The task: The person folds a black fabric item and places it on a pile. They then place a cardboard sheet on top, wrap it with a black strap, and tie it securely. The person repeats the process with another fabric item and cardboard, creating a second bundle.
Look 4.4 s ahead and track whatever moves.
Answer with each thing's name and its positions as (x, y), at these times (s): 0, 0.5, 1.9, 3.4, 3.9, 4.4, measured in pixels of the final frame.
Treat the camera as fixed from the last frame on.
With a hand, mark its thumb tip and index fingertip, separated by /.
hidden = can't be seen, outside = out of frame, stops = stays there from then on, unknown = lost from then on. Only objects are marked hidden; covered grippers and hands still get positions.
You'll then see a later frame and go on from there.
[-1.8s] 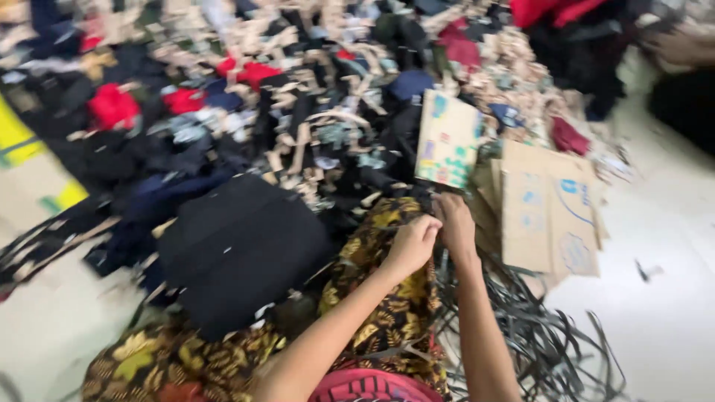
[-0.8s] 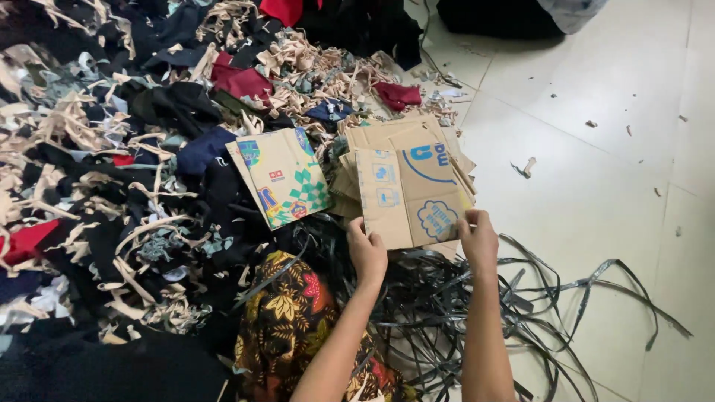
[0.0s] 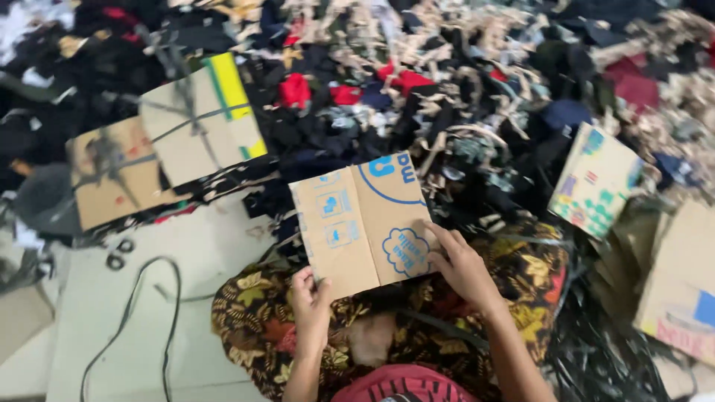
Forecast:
black plastic strap: (441, 326) (441, 326) hidden hidden hidden (408, 282)
crumpled dark fabric: (335, 136) (335, 136) (335, 136) (335, 128) (324, 140) (323, 114)
left hand: (327, 280)/(315, 269) (330, 275)/(318, 261) (342, 244)/(343, 231) unknown
right hand: (432, 255)/(426, 222) (378, 228)/(371, 202) (368, 242)/(361, 216) (353, 120)/(344, 116) (334, 186)/(341, 186) (350, 134)/(350, 142)

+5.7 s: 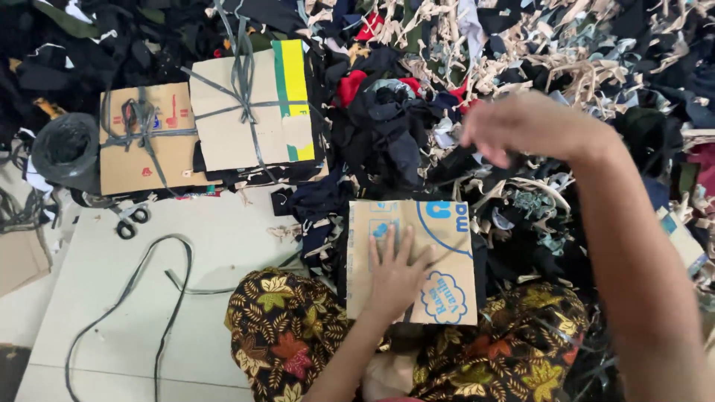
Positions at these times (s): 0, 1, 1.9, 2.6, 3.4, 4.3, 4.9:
cardboard sheet with blue print: (411, 262) (414, 258) (414, 258) (414, 258) (414, 258) (422, 248) (410, 257)
black plastic strap: (416, 293) (420, 219) (410, 246) (404, 245) (417, 251) (433, 248) (413, 243)
left hand: (429, 268)/(431, 252) (427, 239)/(430, 246) (430, 239)/(429, 246) (419, 253)/(408, 227) (427, 270)/(408, 261) (439, 310)/(430, 315) (424, 307)/(413, 310)
right hand: (481, 128)/(483, 147) (458, 222)/(454, 228) (423, 248)/(416, 226) (422, 256)/(406, 251) (441, 261)/(440, 264) (417, 185)/(428, 184) (393, 190)/(385, 174)

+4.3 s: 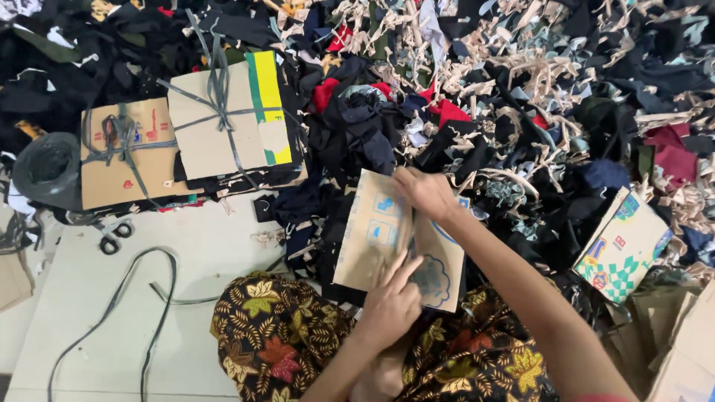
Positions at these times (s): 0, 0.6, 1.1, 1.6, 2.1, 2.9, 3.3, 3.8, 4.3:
cardboard sheet with blue print: (400, 240) (390, 251) stops
black plastic strap: (411, 240) (391, 238) (389, 253) (385, 268) (385, 276) (383, 247) (381, 248) (387, 250) (391, 254)
left hand: (419, 298)/(411, 304) (405, 297)/(396, 301) (398, 333)/(391, 335) (390, 351)/(387, 349) (393, 388)/(387, 384) (383, 220)/(371, 213) (387, 219)/(380, 223) (386, 218)/(382, 219) (396, 228)/(397, 229)
right hand: (393, 182)/(403, 180) (370, 188)/(362, 174) (364, 175)/(352, 161) (370, 178)/(355, 169) (365, 180)/(349, 169) (359, 177)/(356, 167) (394, 265)/(383, 258) (397, 279)/(390, 276) (401, 276)/(396, 273)

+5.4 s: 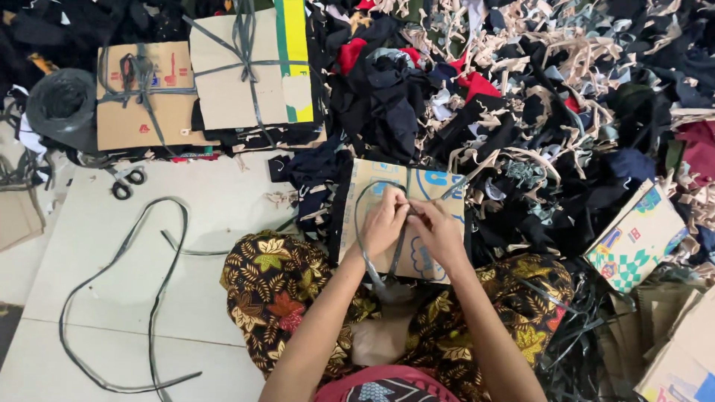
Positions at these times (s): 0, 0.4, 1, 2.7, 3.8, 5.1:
black plastic strap: (407, 212) (410, 215) (421, 208) (419, 209) (434, 195) (386, 210)
left hand: (406, 208)/(401, 203) (404, 217)/(404, 220) (410, 219)/(409, 215) (389, 230)/(396, 226) (371, 236)/(371, 219) (313, 196)/(318, 204)
right hand: (409, 215)/(409, 205) (412, 220)/(412, 211) (415, 216)/(410, 214) (401, 220)/(390, 213) (429, 203)/(427, 192) (408, 212)/(417, 208)

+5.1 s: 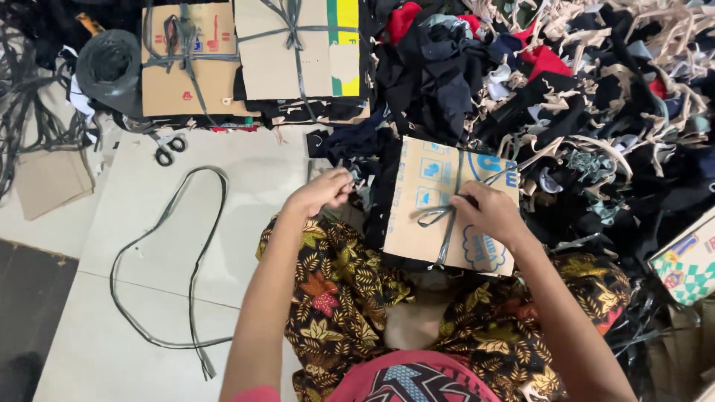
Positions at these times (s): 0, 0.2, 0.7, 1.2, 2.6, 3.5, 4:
cardboard sheet with blue print: (452, 205) (452, 204) (455, 207) (450, 204) (445, 210) (439, 213) (439, 213)
black plastic strap: (449, 210) (448, 206) (447, 205) (444, 200) (441, 229) stops
black plastic strap: (332, 214) (332, 214) (332, 214) (308, 189) (440, 209) (476, 221) (477, 226)
navy fabric scraps: (349, 154) (349, 154) (342, 136) (322, 147) stops
left hand: (351, 175)/(355, 184) (342, 173)/(319, 166) (313, 140)/(317, 138) (360, 192)/(363, 189) (416, 230)/(384, 194) (479, 227)/(474, 204) (455, 200)/(467, 206)
right hand: (451, 201)/(461, 197) (451, 201)/(459, 196) (456, 205)/(463, 200) (450, 205)/(459, 199) (439, 192)/(442, 211) (424, 235)/(432, 240) (504, 232)/(506, 220)

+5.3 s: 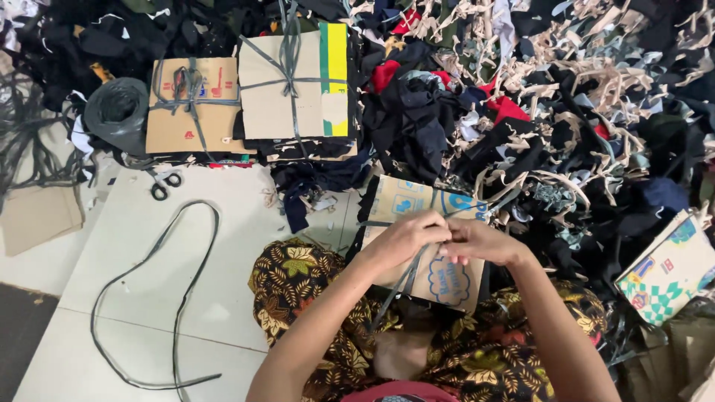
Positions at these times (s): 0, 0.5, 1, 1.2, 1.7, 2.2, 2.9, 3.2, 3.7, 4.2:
black plastic strap: (430, 237) (437, 222) (424, 236) (427, 234) (421, 230) (422, 233) (422, 225) (425, 230) stops
left hand: (445, 239)/(447, 241) (437, 233)/(448, 218) (390, 240)/(382, 239) (390, 233)/(382, 236) (426, 234)/(421, 230) (413, 230)/(413, 220) (427, 232)/(424, 234) (426, 224)/(427, 221) (426, 239)/(421, 232) (431, 250)/(425, 243)
right hand: (441, 252)/(439, 241) (462, 216)/(454, 204) (470, 241)/(461, 239) (474, 241)/(464, 240) (450, 222)/(442, 219) (466, 205)/(461, 192) (432, 225)/(435, 194) (428, 237)/(431, 229) (430, 237)/(431, 234) (431, 236)/(425, 242)

